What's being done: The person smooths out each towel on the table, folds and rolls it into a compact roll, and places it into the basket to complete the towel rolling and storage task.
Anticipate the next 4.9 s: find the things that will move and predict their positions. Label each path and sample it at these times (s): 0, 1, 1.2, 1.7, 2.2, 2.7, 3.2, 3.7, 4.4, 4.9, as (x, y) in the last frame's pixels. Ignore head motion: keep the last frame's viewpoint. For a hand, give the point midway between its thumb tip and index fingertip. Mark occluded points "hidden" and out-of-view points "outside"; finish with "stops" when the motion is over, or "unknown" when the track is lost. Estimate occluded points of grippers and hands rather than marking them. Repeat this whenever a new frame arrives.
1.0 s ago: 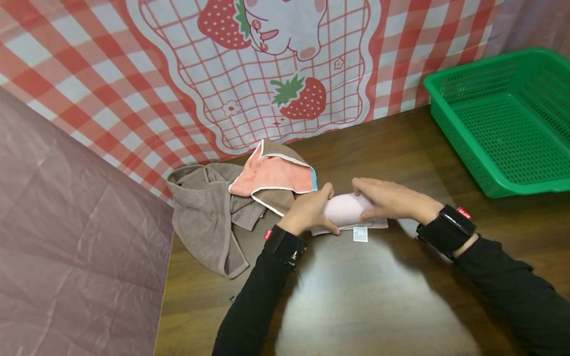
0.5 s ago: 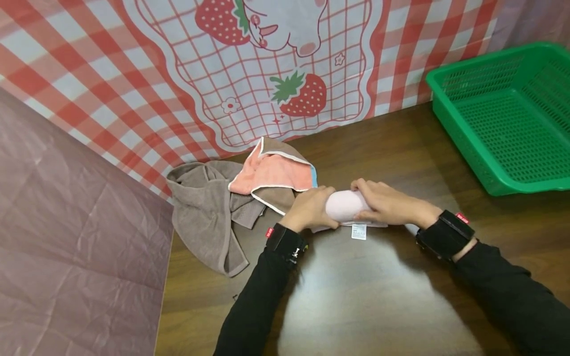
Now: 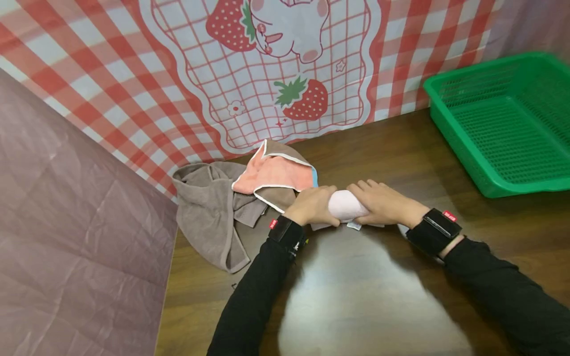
pale pink towel: (346, 206) (413, 168) (448, 152) (531, 134) (529, 147) (519, 153) (519, 149) (481, 147) (517, 147) (517, 147)
left hand: (342, 211) (409, 177) (444, 159) (529, 140) (526, 151) (512, 150) (505, 138) (449, 135) (365, 184) (342, 198)
right hand: (356, 207) (438, 176) (477, 160) (561, 138) (549, 147) (532, 150) (541, 141) (473, 138) (386, 187) (352, 187)

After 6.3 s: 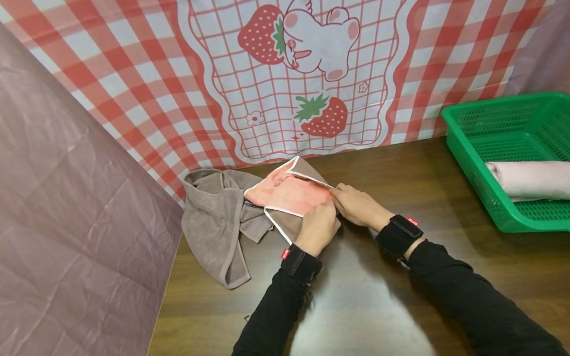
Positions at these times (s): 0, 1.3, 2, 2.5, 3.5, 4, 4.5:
coral and brown bear towel: (292, 196) (362, 201) (368, 202) (372, 202) (381, 206) (375, 203) (374, 205)
left hand: (339, 215) (298, 197) (318, 207) (326, 203) (327, 212) (290, 214) (296, 218)
right hand: (336, 199) (426, 190) (381, 196) (392, 183) (401, 194) (406, 194) (413, 194)

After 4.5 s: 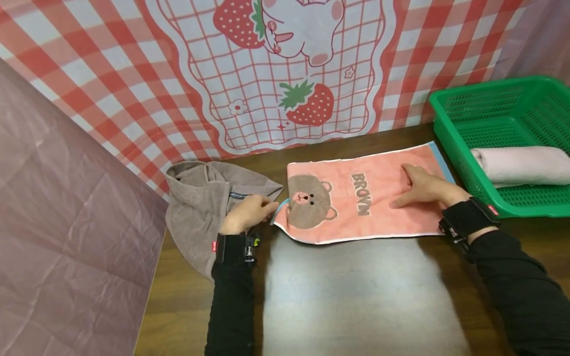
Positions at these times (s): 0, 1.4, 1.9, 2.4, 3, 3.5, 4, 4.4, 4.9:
coral and brown bear towel: (361, 196) (360, 212) (366, 214) (367, 216) (356, 225) (345, 235) (333, 237) (327, 223) (328, 216)
left hand: (282, 210) (282, 221) (312, 202) (306, 199) (283, 203) (253, 202) (239, 193) (233, 182) (229, 190)
right hand: (400, 183) (407, 191) (410, 196) (410, 196) (410, 196) (398, 214) (405, 180) (407, 169) (424, 167)

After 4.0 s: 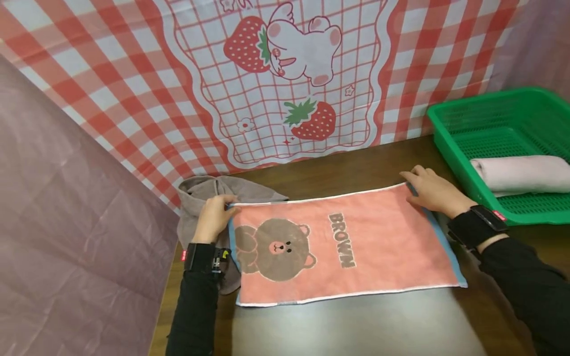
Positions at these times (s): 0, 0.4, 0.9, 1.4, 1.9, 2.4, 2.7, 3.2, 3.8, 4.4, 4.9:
coral and brown bear towel: (338, 245) (332, 232) (332, 226) (337, 232) (340, 243) (344, 247) (346, 245) (341, 234) (363, 244) (374, 245) (371, 243)
left hand: (247, 204) (242, 194) (237, 201) (240, 252) (247, 274) (264, 257) (292, 255) (312, 259) (360, 277) (380, 263) (367, 259)
right hand: (406, 189) (409, 179) (424, 177) (441, 217) (450, 248) (441, 260) (429, 250) (425, 209) (400, 175) (370, 175) (369, 164)

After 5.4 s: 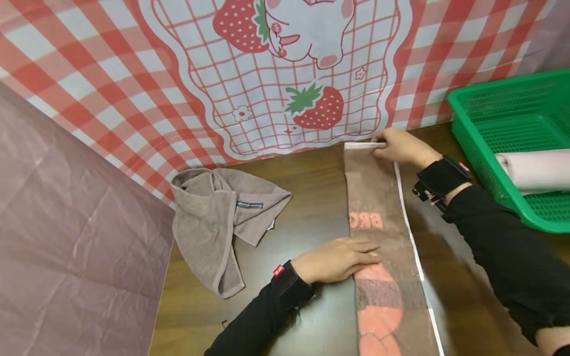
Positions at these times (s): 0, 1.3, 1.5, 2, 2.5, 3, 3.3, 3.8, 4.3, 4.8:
coral and brown bear towel: (385, 242) (390, 258) (387, 262) (389, 272) (391, 272) (377, 264) (376, 263) (367, 255) (363, 270) (362, 273)
left hand: (380, 261) (353, 232) (353, 234) (353, 211) (363, 227) (352, 216) (350, 211) (342, 211) (340, 228) (340, 228)
right hand: (377, 151) (423, 299) (418, 314) (410, 326) (386, 238) (373, 209) (372, 207) (375, 204) (372, 227) (371, 226)

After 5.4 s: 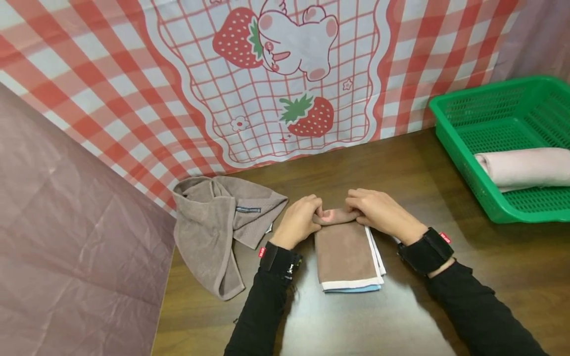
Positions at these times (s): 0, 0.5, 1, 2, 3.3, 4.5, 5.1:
coral and brown bear towel: (346, 248) (347, 253) (348, 256) (342, 236) (338, 233) (338, 228) (338, 233)
left hand: (323, 221) (325, 228) (326, 227) (322, 215) (329, 215) (337, 225) (340, 232)
right hand: (360, 217) (359, 226) (358, 224) (353, 210) (351, 220) (359, 228) (353, 238)

